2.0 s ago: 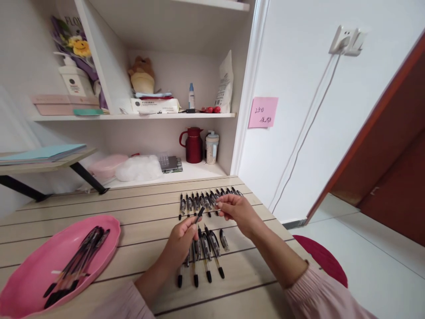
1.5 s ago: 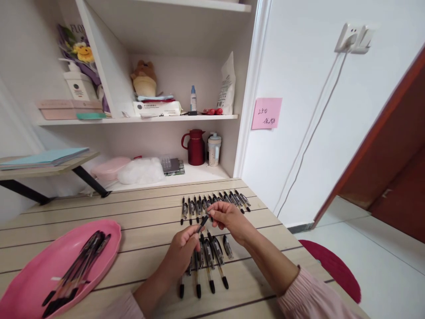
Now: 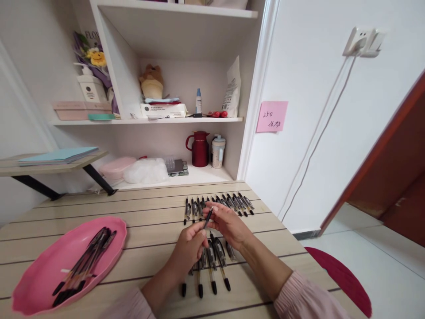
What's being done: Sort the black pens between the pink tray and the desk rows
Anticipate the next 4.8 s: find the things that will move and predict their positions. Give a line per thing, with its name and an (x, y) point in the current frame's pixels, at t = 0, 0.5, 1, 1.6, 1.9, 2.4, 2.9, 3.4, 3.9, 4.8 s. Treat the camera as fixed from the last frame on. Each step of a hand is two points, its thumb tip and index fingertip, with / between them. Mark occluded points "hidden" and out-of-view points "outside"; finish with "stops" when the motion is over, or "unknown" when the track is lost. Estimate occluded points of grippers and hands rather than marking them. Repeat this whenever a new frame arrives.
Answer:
black gel pen: (205, 225) (204, 225) (205, 225) (203, 228) (198, 225) (203, 230) (204, 230) (204, 230) (184, 214) (69, 262)
clear pen cap with black clip: (230, 250) (230, 250) (230, 250) (230, 250) (229, 246) (228, 204) (226, 207) (214, 218) (193, 204) hidden
left hand: (207, 231)/(211, 224) (209, 232)/(207, 221) (209, 233)/(208, 221) (207, 234)/(207, 221) (201, 232)/(200, 219) (205, 237)/(207, 224) (206, 238)/(209, 225) (205, 238)/(207, 230) (187, 224)/(190, 218) (84, 246)/(75, 262)
right hand: (213, 209)/(210, 207) (212, 209)/(213, 211) (214, 213)/(211, 209) (214, 214)/(217, 217) (232, 248)/(226, 235) (228, 202)/(230, 198) (225, 205)/(225, 200) (211, 220)/(212, 218) (213, 220)/(211, 216) (216, 219)/(214, 223)

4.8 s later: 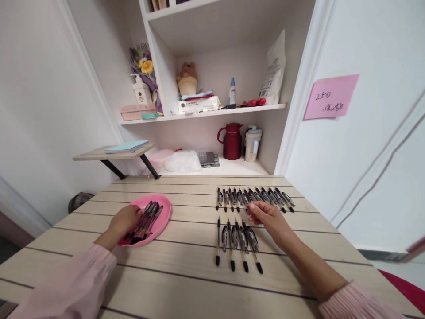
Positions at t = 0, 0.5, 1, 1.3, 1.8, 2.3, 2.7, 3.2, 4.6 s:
black gel pen: (138, 218) (150, 217) (155, 216) stops
black gel pen: (252, 247) (252, 247) (252, 247) (252, 247) (254, 246) (246, 228) (221, 221) (225, 220) (226, 207)
left hand: (145, 210)/(141, 220) (152, 221)/(152, 220) (162, 217)/(159, 219) (210, 220)/(209, 223) (238, 219)/(239, 220) (245, 217)/(245, 222) (223, 206)/(225, 207) (228, 210)/(231, 211) (228, 210)/(232, 208)
right hand: (250, 205)/(248, 210) (250, 206)/(248, 211) (249, 215)/(257, 224) (256, 226)/(259, 233) (260, 255)/(265, 259) (252, 243)/(259, 254) (258, 246)/(259, 231) (269, 242)/(260, 231) (235, 195)/(236, 197)

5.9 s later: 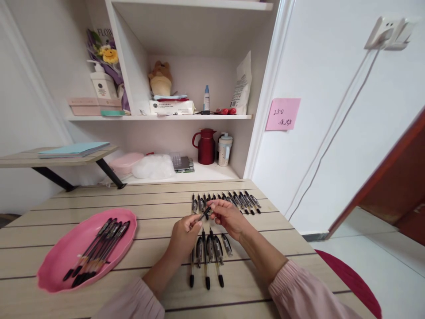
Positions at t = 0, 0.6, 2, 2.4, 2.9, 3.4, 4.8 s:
black gel pen: (200, 219) (200, 220) (202, 226) (200, 222) (106, 220) (93, 240) hidden
black gel pen: (216, 259) (216, 259) (216, 259) (216, 259) (216, 259) (216, 259) (205, 229)
clear pen cap with black clip: (227, 245) (227, 245) (214, 214) (211, 213) (117, 208) hidden hidden
left hand: (201, 224)/(203, 216) (200, 226)/(202, 221) (205, 231)/(209, 225) (200, 228)/(206, 224) (103, 225)/(106, 221) (104, 230)/(103, 223) (212, 226)/(214, 227)
right hand: (210, 205)/(210, 206) (211, 210)/(213, 212) (210, 215)/(212, 214) (210, 214)/(210, 214) (231, 238)/(228, 243) (230, 237)/(228, 242) (216, 249)/(223, 260)

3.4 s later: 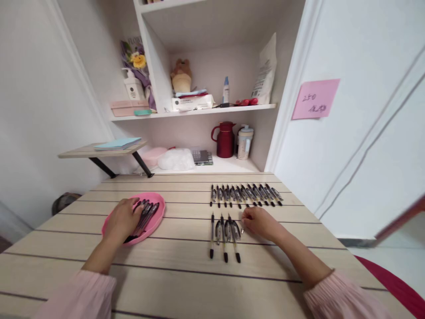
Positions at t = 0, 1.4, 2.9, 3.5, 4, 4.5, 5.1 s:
black gel pen: (234, 239) (224, 212) (219, 206) (220, 207) stops
left hand: (142, 205)/(141, 201) (231, 209)/(232, 210) (220, 209)/(223, 216) (220, 209)/(225, 211) (221, 210)/(226, 216) (223, 211)/(227, 220) (222, 211)/(227, 216)
right hand: (248, 222)/(246, 226) (234, 228)/(241, 238) (231, 192)/(233, 191) (231, 193)/(230, 189) (232, 195)/(229, 195) stops

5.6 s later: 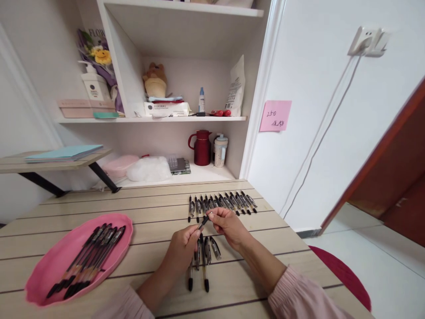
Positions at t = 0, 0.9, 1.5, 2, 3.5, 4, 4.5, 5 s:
black gel pen: (200, 227) (200, 229) (199, 230) (188, 222) hidden hidden hidden hidden
black gel pen: (204, 262) (204, 262) (204, 262) (204, 262) (204, 253) (201, 251) (198, 226) (206, 221)
clear pen cap with black clip: (215, 246) (220, 207) (209, 218) (200, 213) hidden hidden hidden hidden
clear pen cap with black clip: (207, 249) (207, 249) (207, 249) (207, 249) hidden (215, 248) (218, 246) (218, 243)
left hand: (201, 231)/(206, 239) (200, 233)/(206, 237) (200, 234)/(203, 246) (188, 226)/(195, 221) (212, 279)/(208, 266) (202, 266)/(202, 258) (195, 236)/(196, 230) (199, 234)/(198, 229)
right hand: (209, 214)/(209, 214) (220, 205)/(221, 204) (206, 220)/(206, 219) (205, 222)/(205, 222) (210, 247)/(211, 246) (220, 245)/(218, 242) (230, 254)/(223, 250) (222, 195)/(220, 198)

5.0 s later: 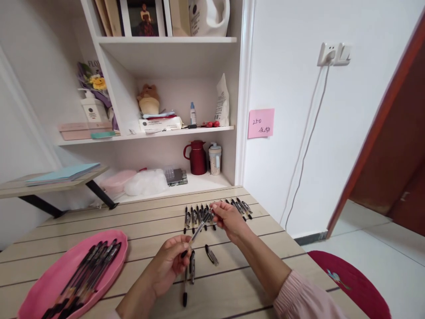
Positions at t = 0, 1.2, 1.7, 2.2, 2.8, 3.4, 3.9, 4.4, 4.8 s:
black gel pen: (197, 232) (197, 239) (198, 239) (193, 232) (195, 238) (190, 234) (193, 239) (193, 242) (190, 244)
clear pen cap with black clip: (211, 255) (211, 255) (211, 255) (211, 255) (211, 255) (210, 251) (212, 216) (203, 229) (201, 231)
left hand: (190, 245)/(191, 241) (199, 241)/(202, 237) (199, 243)/(202, 235) (195, 238)/(198, 231) (198, 242)/(200, 234) (191, 240)/(192, 232) (193, 245)/(197, 239) stops
right hand: (212, 205)/(212, 208) (204, 218)/(205, 223) (205, 222)/(203, 223) (205, 217)/(204, 220) (204, 219)/(206, 227) (206, 254)/(209, 242) (212, 212)/(215, 214) (200, 228)/(201, 229) (197, 230)/(199, 233)

